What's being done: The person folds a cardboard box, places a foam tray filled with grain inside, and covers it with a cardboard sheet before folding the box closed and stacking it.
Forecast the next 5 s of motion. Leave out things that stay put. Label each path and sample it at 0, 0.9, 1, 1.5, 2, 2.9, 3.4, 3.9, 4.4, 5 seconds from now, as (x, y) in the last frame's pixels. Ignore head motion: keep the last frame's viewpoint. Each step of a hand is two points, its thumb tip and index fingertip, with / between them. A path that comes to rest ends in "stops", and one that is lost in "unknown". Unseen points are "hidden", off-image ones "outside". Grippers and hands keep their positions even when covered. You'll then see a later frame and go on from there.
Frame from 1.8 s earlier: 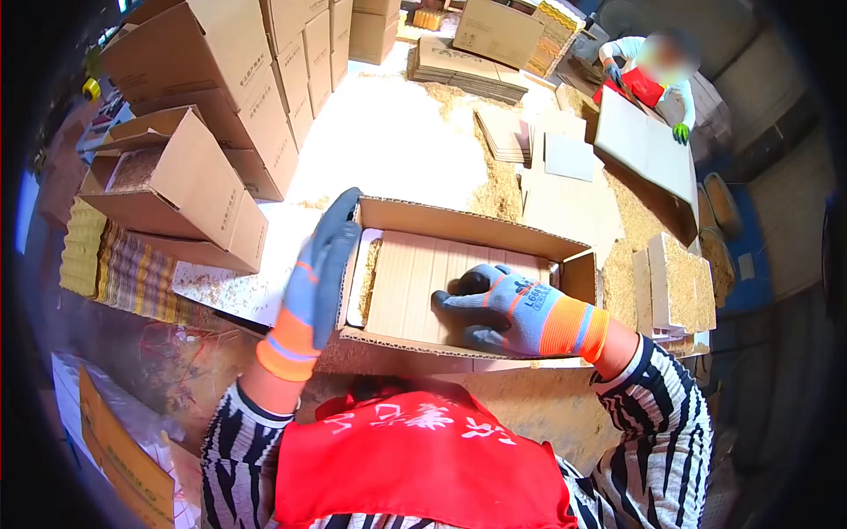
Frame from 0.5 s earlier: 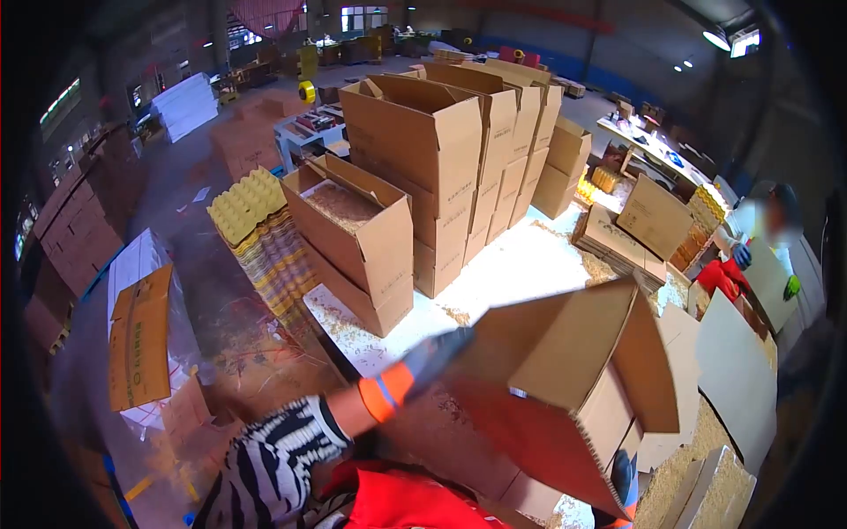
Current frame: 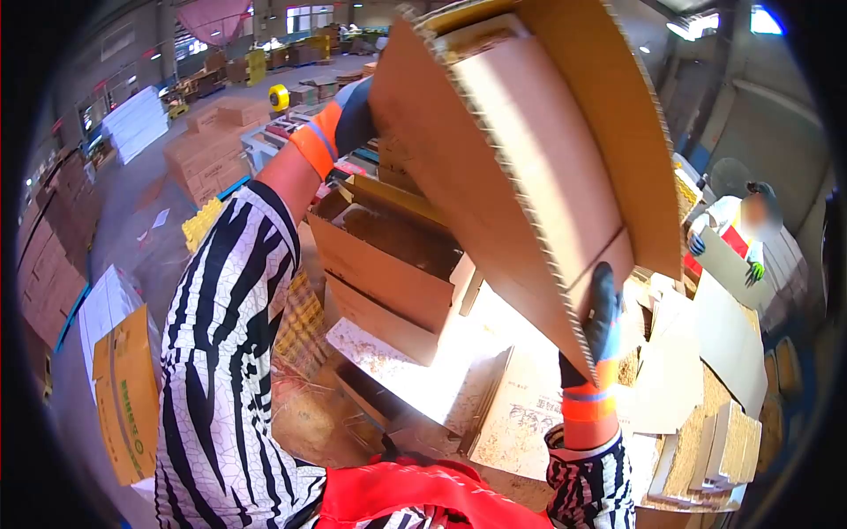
brown cardboard box: (529, 185) (423, 195) (419, 192) (400, 188) (411, 198) (425, 177) (412, 180) stops
brown cardboard box: (390, 258) (390, 258) (390, 258) (390, 258) (397, 282) (407, 266) (400, 264) stops
brown cardboard box: (384, 325) (384, 325) (384, 325) (384, 325) (393, 321) (399, 311) (407, 309) stops
brown cardboard box: (523, 417) (523, 417) (523, 417) (523, 417) (523, 417) (523, 417) (523, 417) (546, 423) (547, 440) (593, 438)
cardboard sheet: (543, 165) (447, 152) (438, 151) (403, 149) (405, 143) (409, 135) hidden hidden hidden hidden
left hand: (403, 55)/(417, 62) (324, 201)/(334, 186) (333, 208)/(329, 186) (298, 221)/(309, 213) (349, 280)/(334, 263) unknown
right hand: (594, 276)/(601, 253) (515, 214)/(531, 201) (503, 199)/(523, 191) (503, 253)/(515, 242) (445, 326)/(475, 313) (443, 320)/(465, 305) (518, 384)/(525, 363) (600, 440)/(617, 425) (632, 457)/(634, 447) (683, 455)/(678, 450)

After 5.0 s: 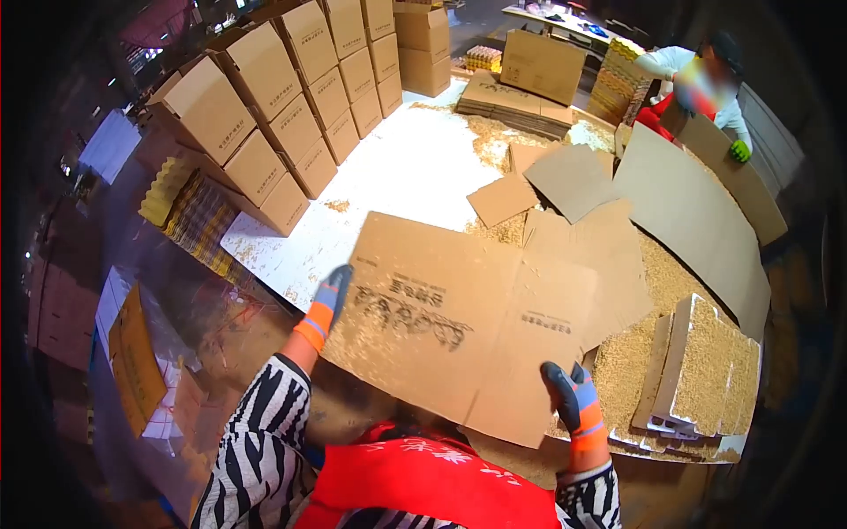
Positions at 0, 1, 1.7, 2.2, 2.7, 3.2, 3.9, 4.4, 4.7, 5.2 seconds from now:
brown cardboard box: (457, 324) (449, 323) (466, 326) (474, 339) (465, 335) (498, 298) (438, 314) (476, 326) (474, 333) (473, 374)
foam tray of grain: (699, 364) (699, 364) (699, 364) (699, 364) (699, 364) (699, 364) (696, 373) (685, 357) (667, 290) (491, 320)
left hand: (341, 266)/(342, 260) (358, 251)/(318, 174) (401, 254)/(388, 232) (362, 326)/(365, 306) (393, 263)/(366, 230) (329, 201)/(375, 204) (384, 243)/(397, 207) (405, 248)/(409, 216) (414, 235)/(411, 207) (404, 235)/(416, 220)
right hand: (548, 367)/(547, 356) (502, 400)/(498, 358) (562, 390)/(581, 363) (558, 388)/(575, 359) (614, 376)/(606, 349) (555, 405)/(580, 374) (665, 437)/(664, 439) (687, 408)/(679, 408) (702, 403)/(699, 381) (586, 383)/(612, 334)

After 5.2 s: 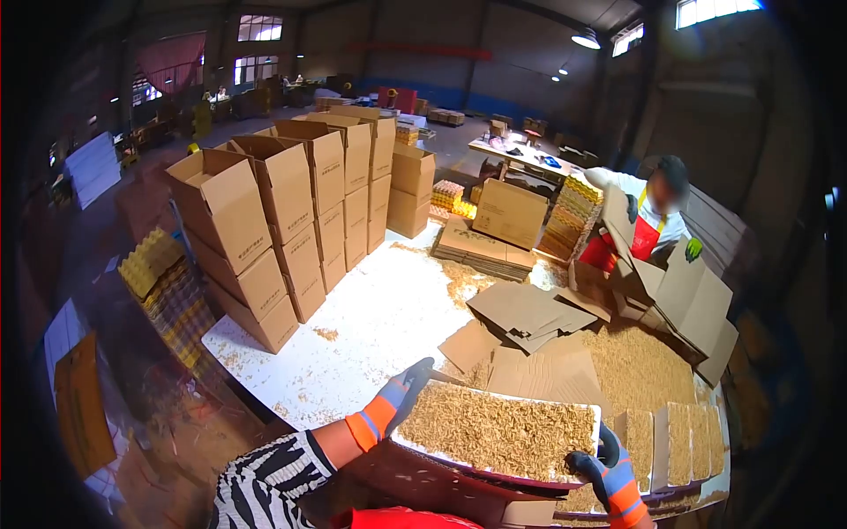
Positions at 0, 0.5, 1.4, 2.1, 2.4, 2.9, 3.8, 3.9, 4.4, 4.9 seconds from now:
brown cardboard box: (470, 479) (442, 468) (461, 439) (470, 447) (474, 454) (474, 454) (474, 454) (474, 454) (469, 449) (476, 454)
foam tray of grain: (679, 444) (679, 444) (675, 448) (610, 401) (509, 431) (491, 446) (473, 456) stops
cardboard sheet: (573, 399) (573, 399) (573, 399) (573, 399) (573, 399) (573, 399) (590, 390) (631, 357) (488, 405) (472, 433)
left hand: (428, 375)/(432, 362) (416, 368)/(424, 359) (430, 363)/(440, 361) (423, 365)/(427, 362) (434, 386)/(448, 368) (454, 411)/(469, 392) (516, 471)/(521, 455) (501, 442)/(507, 424) (417, 400)/(420, 372) (424, 417)/(432, 368)
right hand: (577, 458)/(587, 426) (548, 469)/(572, 450) (666, 483)/(661, 491) (661, 469)/(664, 451) (594, 459)/(609, 424) (552, 477)/(580, 459) (602, 407)/(605, 404) (639, 381)/(642, 376) (542, 430)/(536, 407) (524, 457)/(516, 432)

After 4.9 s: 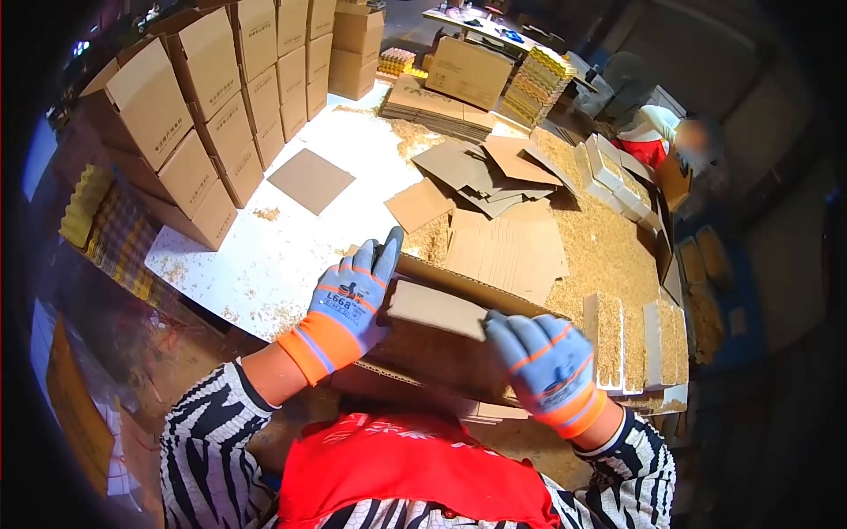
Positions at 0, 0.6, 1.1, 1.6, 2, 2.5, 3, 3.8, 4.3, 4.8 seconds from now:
brown cardboard box: (443, 337) (448, 338) (449, 333) (449, 331) (447, 338) (454, 338) (456, 336) (365, 269) (262, 249) (254, 239)
brown cardboard box: (522, 279) (522, 279) (522, 279) (522, 279) (522, 279) (522, 279) (522, 279) (522, 279) (522, 279) (426, 318)
cardboard sheet: (439, 315) (449, 318) (459, 277) (449, 334) (442, 287) (439, 335) (461, 340) (371, 267) (259, 248) (252, 232)
left hand: (379, 297)/(384, 232) (381, 313)/(384, 287) (401, 347)/(376, 335) (415, 352)/(416, 336) (404, 371)/(383, 358) (354, 286)/(358, 264) (399, 318)/(383, 287) (262, 259)/(267, 247) (212, 265)/(208, 258) (347, 329)/(329, 301)
right hand: (510, 348)/(500, 315) (510, 351)/(501, 311) (507, 294)/(505, 282) (485, 366)/(483, 340) (490, 304)/(486, 295) (466, 383)/(445, 353) (565, 345)/(580, 310) (456, 295)/(458, 289) (297, 252)/(337, 246) (513, 340)/(539, 335)

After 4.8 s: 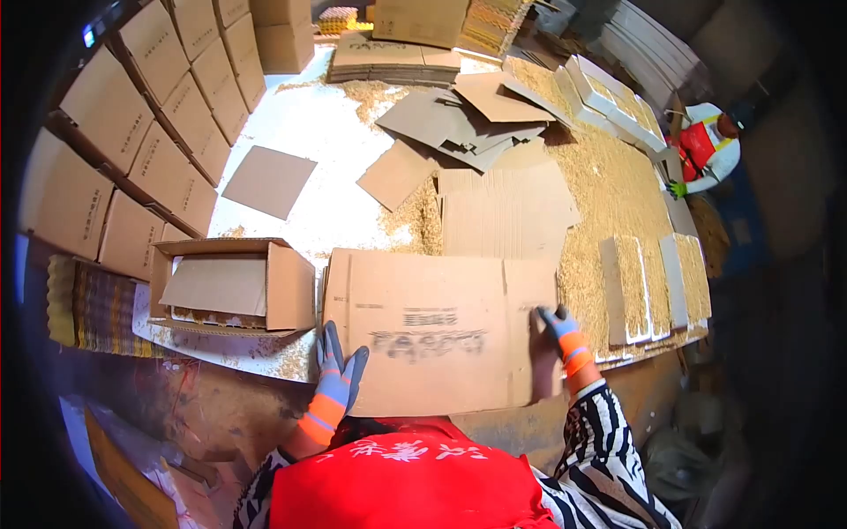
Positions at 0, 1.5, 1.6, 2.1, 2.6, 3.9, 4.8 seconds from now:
brown cardboard box: (439, 333) (510, 369) (494, 351) (484, 348) (471, 396) (424, 334) (373, 367)
foam tray of grain: (626, 288) hidden hidden hidden hidden (629, 284) (568, 329)
left hand: (353, 351)/(325, 324) (454, 400)/(421, 353) (419, 368)/(379, 332) (426, 438)/(437, 417) (458, 354)/(363, 288) (294, 274)/(297, 255) (347, 281)/(345, 258)
right hand: (534, 310)/(560, 296) (635, 311)/(652, 257) (640, 312)/(656, 272) (612, 374)/(581, 361) (587, 441)/(581, 405) (635, 319)/(629, 319) (683, 349)/(678, 314)

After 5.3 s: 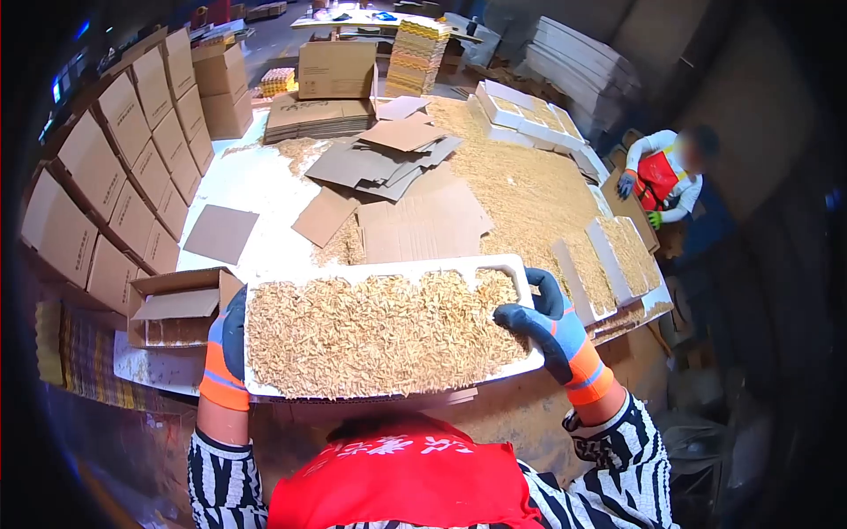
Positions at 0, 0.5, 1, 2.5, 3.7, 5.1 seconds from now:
brown cardboard box: (384, 401) (384, 401) (384, 401) (384, 401) (384, 401) (360, 366)
foam tray of grain: (390, 331) (393, 341) (380, 347) hidden hidden hidden
foam tray of grain: (582, 278) (582, 278) (582, 278) (401, 326) (395, 355) (395, 355)
cardboard sheet: (417, 229) (417, 229) (417, 229) (417, 229) (407, 232) (360, 367)
left hand: (260, 312)/(268, 292) (262, 308)/(265, 280) (264, 292)/(264, 271) (270, 307)/(279, 285) (404, 386)/(406, 373) (272, 353)/(274, 319)
right hand: (505, 309)/(514, 276) (494, 325)/(508, 284) (516, 327)/(531, 304) (520, 320)/(506, 288) (414, 241)/(411, 211) (420, 397)/(383, 377)

